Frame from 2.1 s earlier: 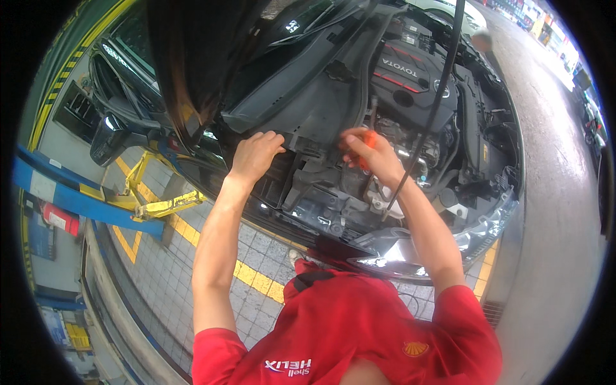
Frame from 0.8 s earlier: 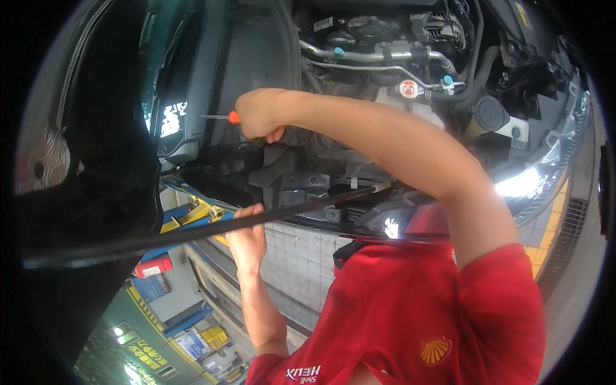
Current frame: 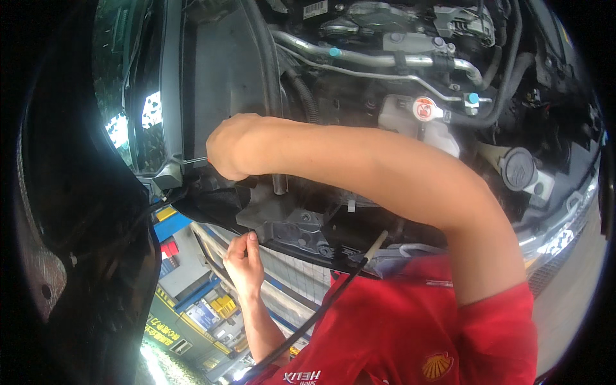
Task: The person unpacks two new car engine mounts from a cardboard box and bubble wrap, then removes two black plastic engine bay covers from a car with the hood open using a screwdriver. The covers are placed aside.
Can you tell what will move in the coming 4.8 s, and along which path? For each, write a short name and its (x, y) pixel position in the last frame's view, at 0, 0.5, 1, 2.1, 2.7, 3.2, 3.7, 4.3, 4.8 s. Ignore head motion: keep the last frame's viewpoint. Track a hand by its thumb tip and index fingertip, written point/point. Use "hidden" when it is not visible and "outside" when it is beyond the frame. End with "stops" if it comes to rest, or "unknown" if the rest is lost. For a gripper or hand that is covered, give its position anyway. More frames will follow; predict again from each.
orange-handled screwdriver: (202, 159) (212, 156) (207, 131) (151, 100) outside hidden hidden (513, 375) outside
small black vented plastic cover: (231, 183) (229, 180) (221, 204) (162, 218) (129, 136) hidden hidden (493, 317) (303, 356)
left hand: (252, 235)/(251, 236) (246, 238)/(246, 238) (221, 243)/(223, 241) (133, 240)/(151, 233) (174, 275)/(146, 255) (263, 270)/(262, 260) (322, 274)/(335, 267) (275, 293)/(298, 283) (309, 337)/(336, 331)
right hand: (244, 162)/(239, 160) (251, 160)/(248, 160) (230, 151)/(240, 154) (137, 138)/(158, 128) unknown

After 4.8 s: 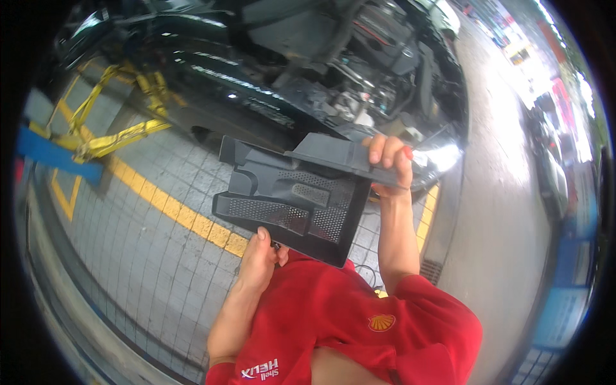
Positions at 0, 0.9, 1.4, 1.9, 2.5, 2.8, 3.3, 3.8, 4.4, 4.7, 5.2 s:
orange-handled screwdriver: (407, 154) (274, 211) (256, 281) (244, 348) (269, 339) (302, 323) (419, 222) (466, 146) (465, 122) stops
small black vented plastic cover: (298, 197) (234, 274) (242, 341) (242, 379) (248, 379) (247, 348) (350, 231) (452, 107) (444, 104) stops
left hand: (259, 228)/(287, 232) (249, 309)/(246, 307) (262, 374)/(263, 362) outside (265, 383)/(259, 384) (270, 352)/(259, 349) (329, 331)/(329, 326) (371, 234)/(369, 227) (329, 234)/(326, 230) (332, 225)/(330, 220) (332, 224)/(331, 219)
right hand: (407, 155)/(388, 165) (267, 229)/(253, 223) (258, 297)/(254, 299) (251, 361)/(244, 357) (270, 356)/(258, 347) (297, 338)/(286, 329) (412, 228)/(396, 218) (465, 137)/(462, 132) (460, 117)/(461, 117) stops

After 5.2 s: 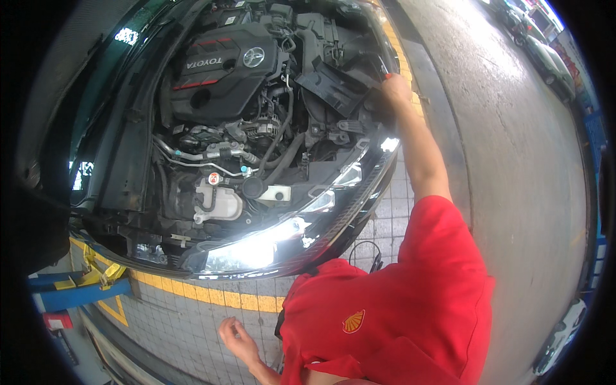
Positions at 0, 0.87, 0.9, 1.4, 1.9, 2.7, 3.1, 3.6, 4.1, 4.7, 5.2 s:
orange-handled screwdriver: (389, 77) (279, 175) (279, 174) (285, 167) (284, 169) (276, 173) (227, 164) (156, 158) (148, 182) (161, 184) (151, 188)
long black plastic cowl panel: (133, 111) (133, 111) (133, 111) (133, 111) (146, 129) (143, 128) (129, 131) (117, 132) (110, 140) (117, 142) (120, 140)
left hand: (236, 324)/(234, 320) (135, 252)/(130, 248) (133, 249)/(128, 245) (130, 197)/(140, 200) (133, 193)/(143, 196) (137, 195)/(142, 197) (126, 199)/(132, 201) (119, 207)/(126, 213) (117, 215)/(123, 218) (127, 196)/(121, 208) (134, 204)/(127, 202)
right hand: (388, 79)/(391, 80) (271, 185)/(280, 169) (271, 185)/(280, 170) (275, 176)/(288, 165) (275, 176)/(286, 166) (270, 181)/(280, 167) (206, 166)/(219, 166) (146, 164)/(148, 169) (142, 185)/(141, 186) (158, 184)/(159, 187) (147, 192)/(147, 192)

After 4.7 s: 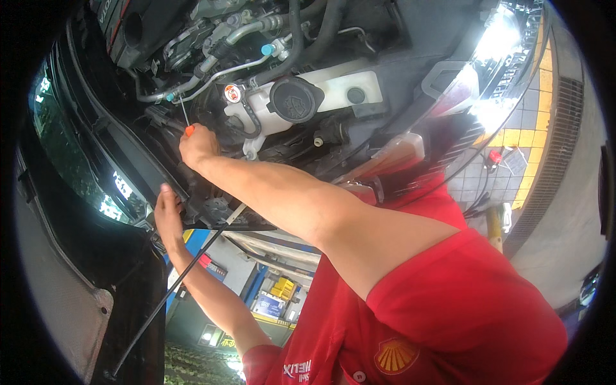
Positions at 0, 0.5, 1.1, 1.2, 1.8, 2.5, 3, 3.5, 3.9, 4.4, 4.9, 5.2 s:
orange-handled screwdriver: (190, 130) (183, 144) (174, 145) (174, 145) (174, 148) (177, 145) (177, 145) (180, 143) (181, 141) (182, 123) (184, 158) (190, 152)
long black plastic cowl panel: (120, 144) (120, 143) (116, 141) (117, 141) (113, 140) (109, 142) (111, 141) (115, 144) (115, 145) (102, 181) (127, 232) (126, 205)
left hand: (166, 184)/(174, 188) (177, 185)/(172, 184) (177, 185)/(174, 183) (178, 184)/(174, 183) (173, 190)/(170, 189) (163, 202)/(164, 197) (159, 208)/(160, 201) (160, 207)/(162, 199) (163, 206)/(164, 199) (164, 199)/(164, 195) (168, 185)/(166, 180) (180, 209)/(176, 203)
right hand: (185, 135)/(190, 132) (181, 155)/(184, 148) (175, 164)/(176, 163) (176, 164)/(179, 162) (181, 165)/(179, 160) (177, 163)/(178, 159) (177, 163)/(178, 158) (179, 162)/(180, 156) (180, 160)/(182, 155) (182, 142)/(180, 138) (174, 170)/(173, 165) (179, 157)/(177, 153)

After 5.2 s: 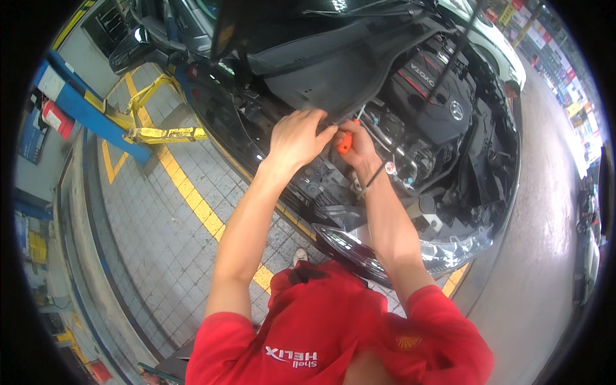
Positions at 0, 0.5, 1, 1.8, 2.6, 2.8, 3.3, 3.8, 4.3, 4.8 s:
orange-handled screwdriver: (348, 136) (356, 143) (361, 137) (369, 145) (377, 136) (378, 135) (366, 138) (374, 133) (366, 135) (348, 138)
long black plastic cowl panel: (342, 67) (332, 64) (333, 67) (325, 72) (332, 73) (331, 74) (330, 73) (328, 64) (319, 68) (337, 60)
left hand: (328, 127)/(317, 117) (300, 143)/(290, 132) (297, 145)/(290, 132) (304, 146)/(296, 137) (300, 145)/(294, 141) (303, 145)/(297, 144) (297, 144)/(292, 135) (301, 141)/(295, 142) (291, 120)/(293, 120) (294, 109)/(279, 95)
right hand: (341, 124)/(345, 124) (351, 125)/(355, 122) (369, 115)/(363, 127) (368, 106)/(355, 110) (382, 100)/(358, 96) (382, 99)/(355, 98) (378, 102)/(358, 104) (378, 101)/(358, 100) (376, 103)/(354, 102) (359, 111)/(344, 114)

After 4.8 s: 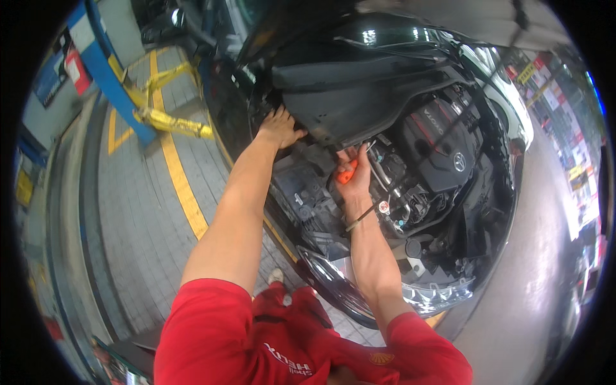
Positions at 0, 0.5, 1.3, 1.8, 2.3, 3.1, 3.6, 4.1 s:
orange-handled screwdriver: (349, 169) (341, 169) (339, 174) (340, 173) (340, 174) (336, 176) (338, 178) (422, 250)
left hand: (304, 130)/(292, 112) (282, 116)/(279, 108) (295, 97)/(286, 92) (294, 97)/(280, 88) (297, 96)/(283, 88) (280, 88)/(272, 81) (275, 84)/(276, 85) (281, 85)/(281, 87)
right hand: (366, 145)/(350, 145) (360, 144)/(342, 153) (351, 145)/(340, 156) (349, 152)/(341, 159) (351, 148)/(344, 159) (349, 145)/(338, 156) (354, 146)/(336, 159) (427, 242)/(421, 234)

